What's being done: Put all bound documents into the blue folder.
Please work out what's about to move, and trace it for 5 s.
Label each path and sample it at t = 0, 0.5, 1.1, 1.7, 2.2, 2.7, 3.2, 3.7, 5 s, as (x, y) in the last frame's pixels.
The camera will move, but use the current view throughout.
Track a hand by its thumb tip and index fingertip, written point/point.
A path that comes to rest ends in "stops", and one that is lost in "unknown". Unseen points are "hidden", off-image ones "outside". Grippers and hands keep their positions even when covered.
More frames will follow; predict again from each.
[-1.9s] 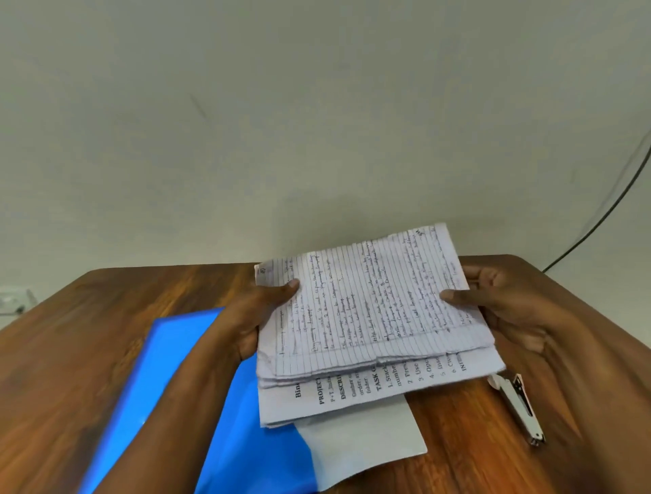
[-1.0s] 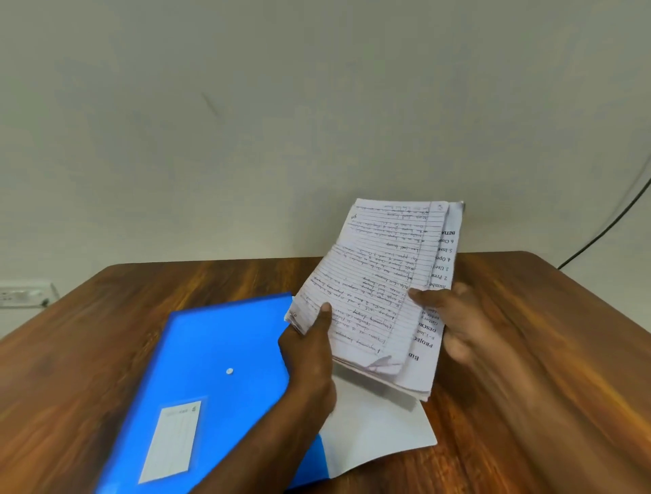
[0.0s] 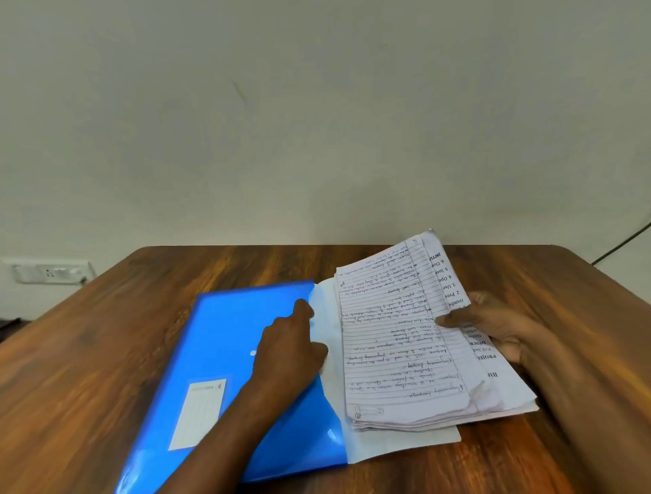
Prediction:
stack of handwritten and printed papers: (417, 341) (405, 337) (394, 357) (400, 353) (396, 354) (391, 354) (385, 354) (374, 338) (359, 374)
blue plastic folder with white flap: (249, 372) (245, 361) (241, 370) (259, 367) (264, 374) (256, 373) (258, 370) (290, 368) (331, 369)
left hand: (318, 340)/(312, 311) (312, 334)/(303, 350) (305, 353)/(308, 344) (321, 346)/(337, 348) (322, 381)/(324, 361) (319, 428)/(322, 367) (308, 388)/(319, 370) (357, 376)/(367, 357) (275, 341)/(255, 339)
right hand: (441, 331)/(430, 316) (430, 331)/(427, 319) (416, 341)/(410, 329) (419, 339)/(415, 328) (413, 339)/(410, 326) (409, 341)/(407, 326) (402, 342)/(400, 331) (387, 353)/(379, 337) (396, 338)/(405, 333)

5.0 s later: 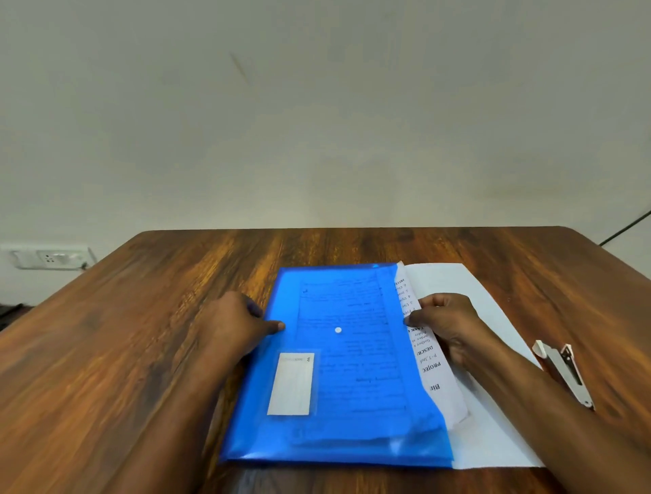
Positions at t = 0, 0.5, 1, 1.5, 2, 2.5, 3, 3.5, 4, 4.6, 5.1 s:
stack of handwritten and printed papers: (366, 356) (359, 357) (348, 362) (345, 363) (312, 353) (341, 322) (375, 357) (381, 394) (381, 394) (380, 415) (380, 415)
blue plastic folder with white flap: (344, 353) (349, 357) (353, 361) (355, 362) (335, 348) (346, 320) (375, 347) (381, 380) (380, 379) (382, 387) (383, 391)
left hand: (281, 325)/(260, 323) (273, 338)/(265, 328) (273, 343)/(270, 334) (273, 345)/(269, 335) (241, 344)/(231, 307) (323, 346)/(297, 333) (348, 348)/(321, 316) (303, 323)/(270, 277) (282, 295)/(255, 256) (316, 329)/(328, 313) (366, 357)/(372, 349)
right hand: (403, 321)/(412, 316) (406, 323)/(404, 325) (404, 335)/(397, 331) (412, 338)/(410, 339) (421, 317)/(451, 301) (377, 326)/(413, 325) (388, 352)/(404, 307) (422, 315)/(442, 282) (449, 278)/(459, 266) (414, 329)/(406, 314) (387, 359)/(379, 355)

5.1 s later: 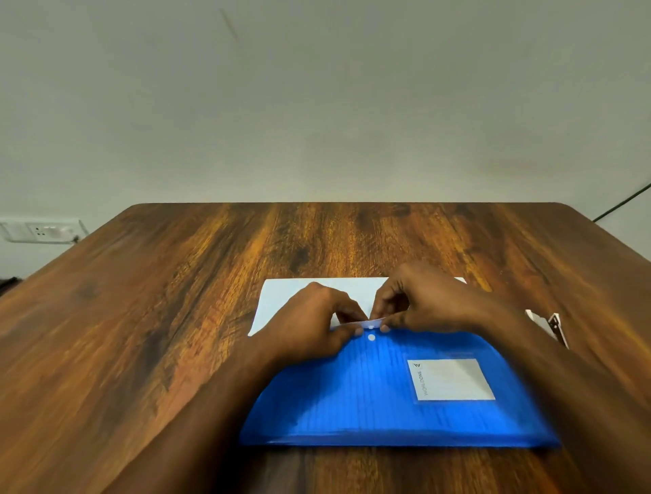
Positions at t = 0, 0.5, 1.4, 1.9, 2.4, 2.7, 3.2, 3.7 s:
stack of handwritten and printed papers: (376, 377) (376, 377) (376, 377) (376, 377) (376, 377) (367, 380) (355, 301) (349, 257)
blue plastic folder with white flap: (376, 356) (376, 359) (375, 359) (374, 358) (368, 356) (369, 354) (357, 281) (350, 242)
left hand: (360, 324)/(366, 317) (360, 329)/(370, 324) (362, 332)/(371, 328) (354, 337)/(369, 331) (309, 321)/(285, 287) (292, 334)/(260, 311) (287, 257)/(265, 250) (297, 223)/(273, 219)
right hand: (381, 326)/(373, 322) (383, 327)/(369, 325) (386, 326)/(369, 331) (390, 346)/(367, 339) (410, 323)/(436, 304) (436, 339)/(491, 329) (412, 260)/(452, 250) (393, 229)/(423, 220)

